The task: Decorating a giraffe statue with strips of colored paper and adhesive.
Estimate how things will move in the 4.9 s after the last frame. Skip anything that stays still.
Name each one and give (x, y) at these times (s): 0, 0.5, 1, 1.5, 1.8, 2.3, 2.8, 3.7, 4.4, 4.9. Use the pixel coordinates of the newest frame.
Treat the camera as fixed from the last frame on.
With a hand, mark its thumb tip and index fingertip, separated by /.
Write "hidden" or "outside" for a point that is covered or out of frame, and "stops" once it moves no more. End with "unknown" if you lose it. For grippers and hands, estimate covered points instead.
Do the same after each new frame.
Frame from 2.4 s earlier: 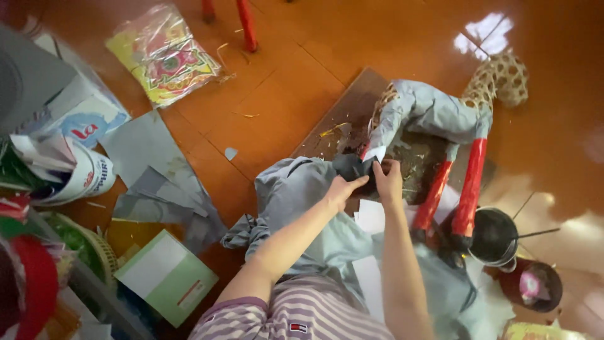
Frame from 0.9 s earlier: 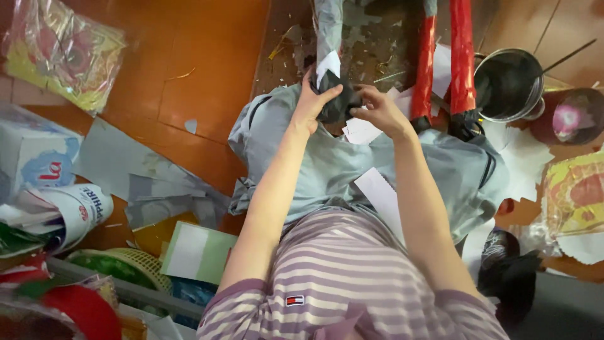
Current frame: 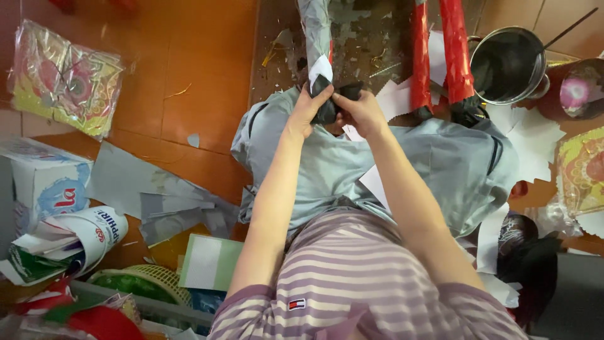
paper-covered wicker giraffe statue: (316, 24) (317, 21) (315, 21) (315, 11) (315, 1) (317, 3) (315, 17) outside outside outside
red paper strip with white back: (375, 185) (375, 185) (375, 185) (375, 185) (375, 185) (375, 185) (412, 214) (526, 151) (451, 138) (424, 123)
left hand: (330, 87)/(323, 77) (336, 90)/(329, 79) (334, 85)/(334, 83) (328, 87)/(328, 90) (328, 87)/(329, 91) (329, 87)/(331, 90) (330, 84)/(329, 93) (330, 89)/(331, 99) (334, 78)/(335, 79) (321, 77)/(329, 69)
right hand: (336, 94)/(336, 97) (340, 91)/(339, 88) (338, 90)/(332, 92) (356, 78)/(357, 74) (366, 93)/(371, 77) (368, 100)/(377, 84) (388, 190)/(410, 188) (491, 49)/(494, 59) (382, 82)/(378, 65) (331, 95)/(322, 73)

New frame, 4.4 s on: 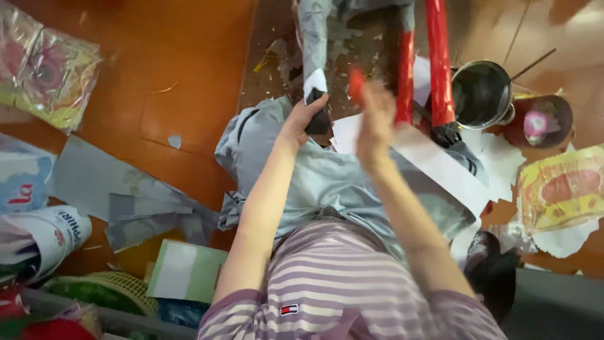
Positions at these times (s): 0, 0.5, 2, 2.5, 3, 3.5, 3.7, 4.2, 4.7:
paper-covered wicker giraffe statue: (359, 5) (366, 3) (316, 25) (317, 23) outside outside outside outside outside
red paper strip with white back: (429, 161) (404, 145) (389, 112) (385, 112) (369, 120) (295, 120) (286, 123) (270, 106) (282, 107)
black paper piece: (318, 113) hidden (311, 132) hidden hidden hidden hidden (319, 139) (324, 141)
left hand: (325, 96)/(326, 98) (312, 94)/(320, 87) (296, 117)/(298, 109) (328, 124)/(313, 104) (323, 125)/(312, 115) (320, 114)/(308, 99) (318, 125)/(295, 103) (254, 94)/(228, 85) (305, 121)/(300, 105)
right hand: (370, 104)/(367, 89) (322, 111)/(316, 90) (338, 113)/(343, 112) (334, 114)/(334, 110) (322, 118)/(320, 114) (311, 95)/(307, 102) (313, 100)/(307, 106) (306, 102)/(304, 106) (313, 97)/(306, 104)

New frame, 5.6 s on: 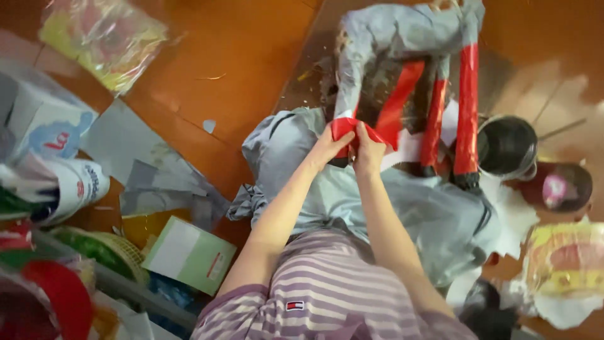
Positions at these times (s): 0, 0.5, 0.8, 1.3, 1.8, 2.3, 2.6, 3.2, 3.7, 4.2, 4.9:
paper-covered wicker giraffe statue: (411, 30) (369, 57) (380, 54) (409, 47) (411, 40) (414, 44) (414, 45) (428, 24) (412, 28) (409, 31) (418, 43)
red paper strip with white back: (382, 127) (402, 134) (393, 136) (382, 129) (383, 79) (377, 119) (376, 118) (332, 71) (368, 95) (348, 108) (349, 106)
black paper piece: (340, 161) (340, 165) (343, 168) (341, 167) (340, 165) (338, 164) (336, 165) (339, 158) (336, 164) (335, 168) (336, 184)
left hand: (353, 131)/(344, 116) (361, 145)/(351, 126) (356, 143)/(348, 128) (358, 150)/(336, 108) (393, 106)/(407, 77) (363, 131)/(343, 103) (359, 133)/(344, 104) (335, 58)/(315, 28) (355, 107)/(333, 81) (354, 116)/(342, 91) (375, 100)/(357, 62)
right hand: (362, 124)/(357, 124) (437, 142)/(425, 142) (350, 126)/(350, 123) (352, 111)/(336, 120) (357, 123)/(364, 114) (367, 127)/(361, 132) (348, 99)/(349, 106) (357, 90)/(349, 90) (365, 98)/(360, 96) (348, 79)/(353, 76) (359, 95)/(348, 81)

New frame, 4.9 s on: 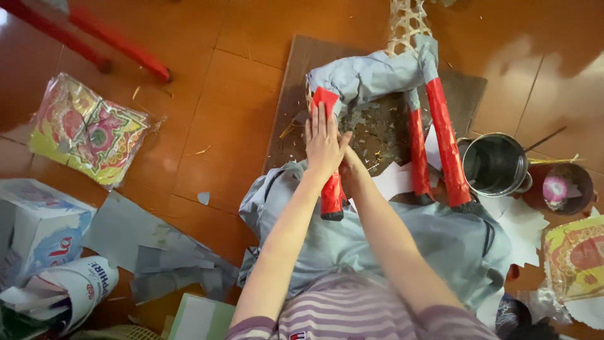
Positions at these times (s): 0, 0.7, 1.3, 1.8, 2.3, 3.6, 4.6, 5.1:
paper-covered wicker giraffe statue: (376, 77) (390, 90) (379, 89) (374, 88) (363, 82) (359, 78) (371, 79) (359, 50)
red paper strip with white back: (328, 142) (330, 160) (323, 157) (320, 165) (318, 167) (322, 158) (323, 156) (349, 106)
black paper piece: (332, 216) (330, 220) (323, 213) (319, 214) (319, 210) (326, 209) (322, 210) (354, 184)
thin dark glue brush: (542, 142) (542, 142) (542, 142) (515, 162) (486, 183) (376, 175) hidden hidden
left hand: (350, 132)/(325, 104) (343, 132)/(339, 110) (336, 119)/(329, 104) (330, 114)/(320, 99) (306, 101)/(305, 94) (287, 105)/(293, 95) (331, 112)/(331, 101) (311, 169)/(309, 149)
right hand: (335, 130)/(324, 120) (527, 195)/(527, 193) (537, 157)/(548, 138) (529, 186)/(531, 181) (505, 213)/(498, 207) (383, 189)/(379, 176) (315, 190)/(326, 167) (355, 153)/(345, 133)

